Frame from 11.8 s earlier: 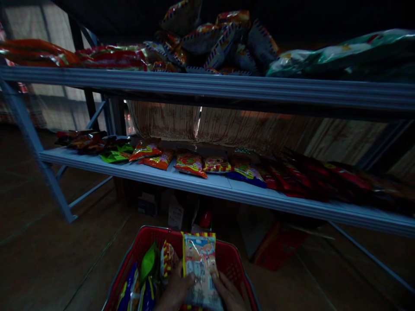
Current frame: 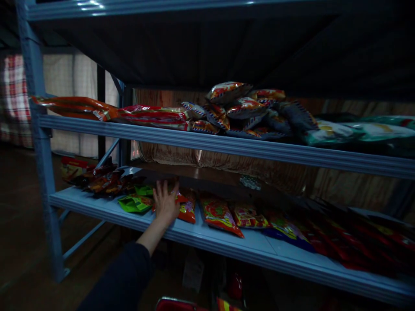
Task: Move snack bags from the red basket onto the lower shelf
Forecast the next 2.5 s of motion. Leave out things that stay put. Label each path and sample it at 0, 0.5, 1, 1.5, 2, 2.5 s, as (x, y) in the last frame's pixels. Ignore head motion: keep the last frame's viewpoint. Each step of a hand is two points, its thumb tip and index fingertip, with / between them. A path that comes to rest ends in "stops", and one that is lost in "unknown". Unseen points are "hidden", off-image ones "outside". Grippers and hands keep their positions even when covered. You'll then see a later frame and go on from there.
yellow shrimp cracker bag: (216, 257) (211, 204) (200, 205) (201, 209) (217, 211) (238, 218)
left hand: (177, 203)/(179, 184) (164, 203)/(175, 194) (161, 211)/(172, 205) (158, 204)/(171, 198) (159, 201)/(170, 193) (195, 221)/(198, 215)

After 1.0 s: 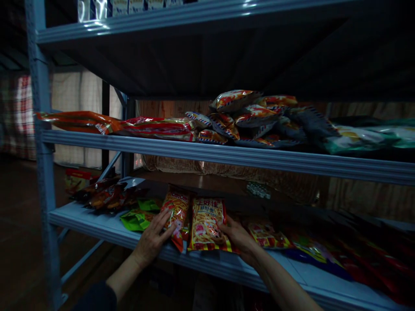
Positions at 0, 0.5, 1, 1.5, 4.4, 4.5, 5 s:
yellow shrimp cracker bag: (208, 225) (210, 230) (229, 231) (254, 239) (233, 291) (232, 288) (230, 271)
orange-red snack bag: (231, 232) (231, 232) (231, 232) (231, 232) (234, 215) (235, 217) (235, 230)
left hand: (165, 232)/(178, 225) (162, 223)/(176, 216) (162, 219)/(175, 210) (204, 243)/(207, 235) (223, 283)/(216, 275) (222, 276)/(213, 267) (221, 236)/(221, 234)
right hand: (214, 222)/(213, 212) (218, 225)/(215, 217) (238, 231)/(234, 220) (264, 242)/(257, 232) (255, 231)/(239, 219) (257, 233)/(240, 221) (253, 254)/(237, 240)

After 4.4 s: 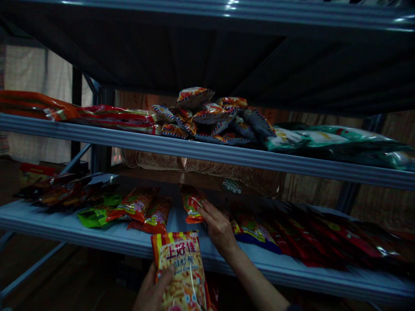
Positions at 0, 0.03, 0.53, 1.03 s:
yellow shrimp cracker bag: (181, 270) (180, 268) (183, 254) (179, 269)
orange-red snack bag: (193, 204) (193, 206) (191, 217) (189, 225)
left hand: (171, 264)/(169, 258) (171, 258)/(168, 252) (178, 223)/(181, 222) (178, 234)/(174, 226)
right hand: (209, 217)/(197, 207) (210, 218)/(197, 209) (203, 237)/(190, 225) (198, 272)/(182, 257)

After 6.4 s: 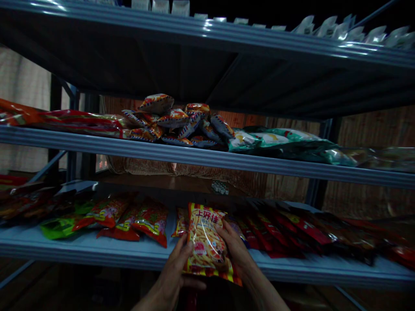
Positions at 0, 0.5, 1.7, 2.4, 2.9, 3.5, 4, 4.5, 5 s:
yellow shrimp cracker bag: (207, 241) (187, 219) (186, 221) (187, 220) (188, 220) (182, 221) (176, 222) stops
left hand: (188, 241)/(191, 234) (182, 214)/(181, 213) unknown
right hand: (214, 222)/(217, 214) (194, 217)/(194, 210) (195, 215)/(196, 209) (194, 216)/(194, 215) (196, 217)/(199, 209) outside unknown

